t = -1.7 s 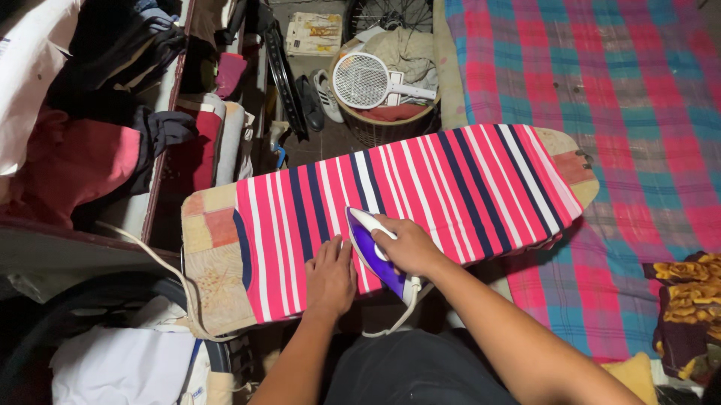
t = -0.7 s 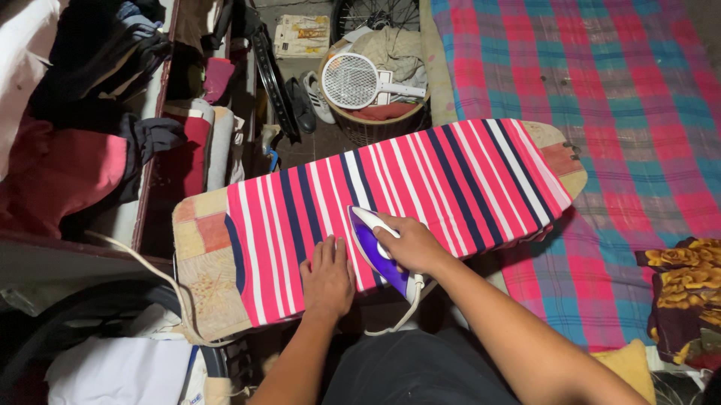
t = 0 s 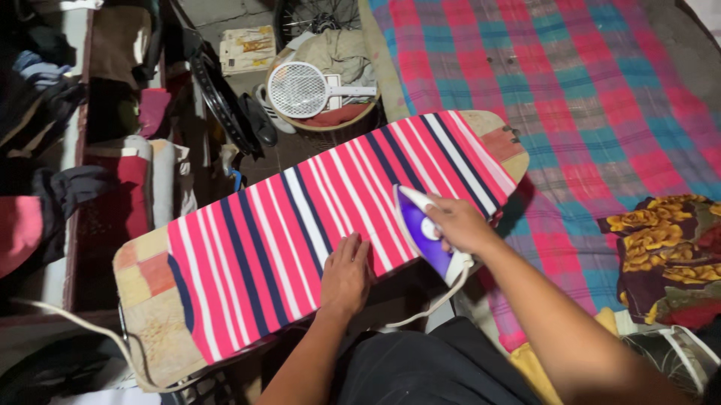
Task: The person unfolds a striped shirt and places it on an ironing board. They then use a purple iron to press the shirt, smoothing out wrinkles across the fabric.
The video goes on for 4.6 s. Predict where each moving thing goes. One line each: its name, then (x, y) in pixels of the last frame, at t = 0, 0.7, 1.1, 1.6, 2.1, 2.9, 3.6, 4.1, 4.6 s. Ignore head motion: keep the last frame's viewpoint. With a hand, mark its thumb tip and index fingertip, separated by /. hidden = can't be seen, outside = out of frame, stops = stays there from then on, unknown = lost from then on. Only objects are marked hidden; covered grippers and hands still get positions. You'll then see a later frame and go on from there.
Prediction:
purple and white iron: (429, 233) (490, 200) (443, 204) (481, 175) (462, 129) (222, 219) (226, 218) (247, 218) (252, 218)
left hand: (366, 264)/(364, 241) (383, 256)/(378, 238) (393, 256)/(387, 237) (389, 247)/(381, 230) (382, 219)/(371, 204) (176, 243)/(174, 234) (180, 242)/(176, 232) outside outside
right hand: (427, 209)/(424, 197) (486, 177)/(476, 165) (435, 182)/(428, 171) (474, 152)/(463, 144) (457, 103)/(450, 100) (201, 210)/(199, 202) (201, 201)/(209, 192) (220, 199)/(230, 194) (228, 201)/(238, 194)

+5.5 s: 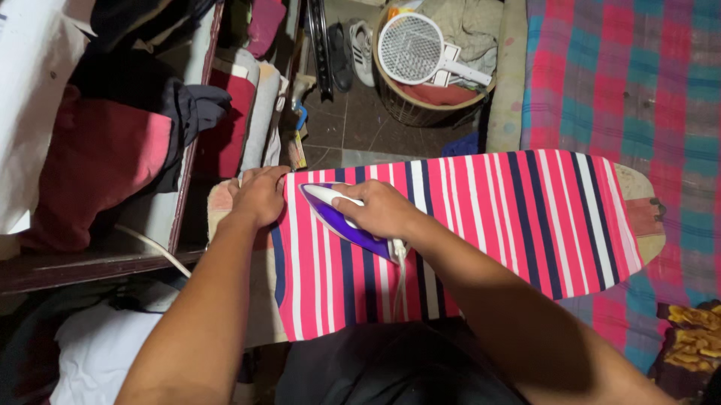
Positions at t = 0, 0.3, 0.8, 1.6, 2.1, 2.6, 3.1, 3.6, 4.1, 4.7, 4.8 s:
purple and white iron: (353, 219) (350, 212) (352, 206) (363, 211) (376, 209) (365, 215) (411, 214) (418, 214) (549, 205) (615, 221) (578, 225)
left hand: (283, 181)/(287, 169) (287, 182)/(291, 178) (286, 179)/(296, 167) (309, 183)/(311, 172) (302, 174)/(301, 173) (311, 173)/(310, 168) (317, 181)/(313, 174) (375, 224)/(366, 203) (399, 244)/(393, 219) (438, 255)/(431, 234) (448, 259)/(440, 238)
right hand: (334, 201)/(331, 186) (334, 192)/(334, 180) (337, 185)/(338, 173) (353, 189)/(354, 175) (369, 186)/(366, 169) (367, 204)/(361, 180) (414, 198)/(412, 177) (419, 198)/(415, 177) (563, 186)/(552, 176) (631, 209)/(621, 200) (590, 212)/(578, 201)

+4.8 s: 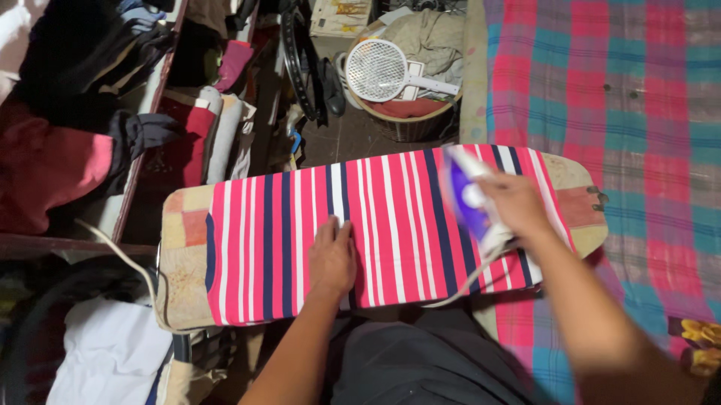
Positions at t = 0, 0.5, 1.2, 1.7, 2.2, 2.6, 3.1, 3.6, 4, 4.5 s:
purple and white iron: (473, 198) (484, 215) (440, 237) (308, 265) (300, 264) (302, 262) (411, 271) (584, 300) (502, 276) (395, 281)
left hand: (350, 240)/(346, 222) (371, 245)/(369, 234) (356, 252)/(356, 235) (286, 269)/(282, 252) (285, 275)/(280, 249) (287, 275)/(282, 249) (289, 271)/(285, 251) (394, 289)/(390, 266) (331, 287)/(331, 286) (251, 305)/(263, 312)
right hand: (478, 183)/(473, 174) (491, 196)/(488, 186) (443, 225)/(444, 204) (298, 257)/(306, 233) (293, 251)/(303, 229) (295, 249)/(296, 227) (413, 253)/(418, 231) (604, 284)/(610, 266) (505, 269)/(495, 245) (383, 275)/(378, 264)

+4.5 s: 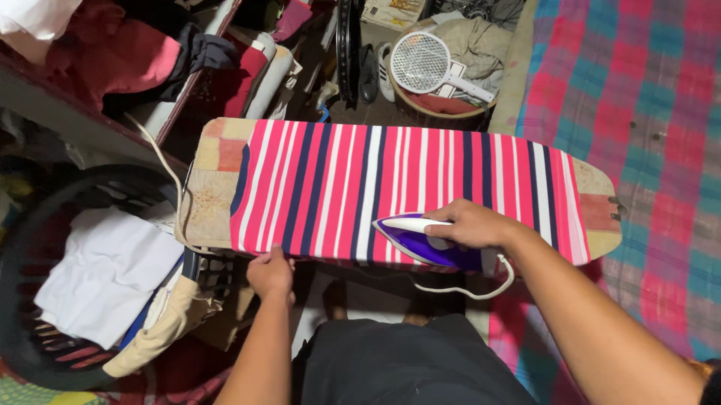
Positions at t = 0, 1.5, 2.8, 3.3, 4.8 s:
purple and white iron: (436, 241) (281, 237) (290, 251) (289, 247) (379, 143)
left hand: (277, 243)/(285, 254) (251, 247)/(263, 250) (250, 251)/(263, 254) (250, 250)/(263, 251) (261, 168)/(261, 166)
right hand: (428, 231)/(420, 224) (266, 237)/(271, 227) (274, 250)/(278, 236) (272, 241)/(278, 227) (370, 128)/(364, 124)

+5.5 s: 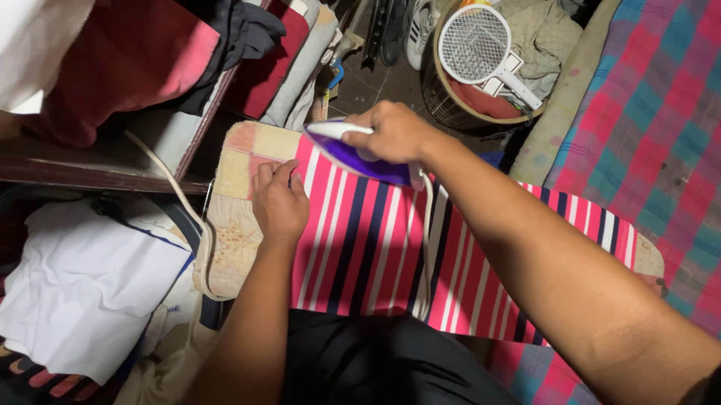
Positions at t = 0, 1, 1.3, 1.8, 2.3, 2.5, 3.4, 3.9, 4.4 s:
purple and white iron: (364, 152) (375, 163) (388, 164) (402, 166) (414, 170) (414, 187) (444, 213) (528, 230) (600, 267)
left hand: (297, 179)/(295, 162) (305, 178)/(303, 162) (307, 178)/(307, 162) (306, 178)/(305, 162) (305, 178)/(305, 164) (305, 178)/(306, 164) (306, 183)/(306, 166) (431, 281)/(446, 266) (461, 308)/(469, 280)
right hand: (347, 139)/(342, 125) (362, 145)/(364, 132) (376, 148)/(375, 137) (392, 145)/(394, 135) (409, 145)/(407, 138) (408, 167)/(405, 154) (442, 186)/(439, 175) (542, 201)/(527, 194) (626, 246)/(614, 238)

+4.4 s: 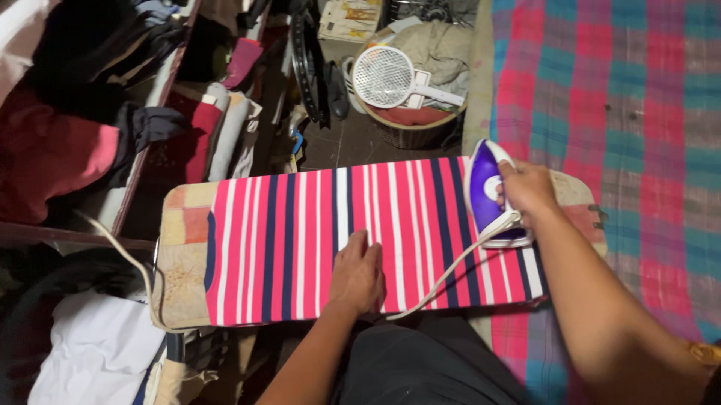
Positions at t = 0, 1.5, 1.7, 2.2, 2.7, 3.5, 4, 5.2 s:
purple and white iron: (496, 191) (336, 257) (340, 264) (334, 265) (338, 264) (477, 255) (572, 273) (302, 239)
left hand: (377, 272)/(378, 246) outside unknown
right hand: (502, 163)/(498, 161) (322, 247)/(327, 233) (323, 249)/(329, 236) (320, 251)/(328, 238) (325, 250)/(328, 238) (479, 232)/(478, 222) (579, 249)/(572, 237) (305, 221)/(295, 218)

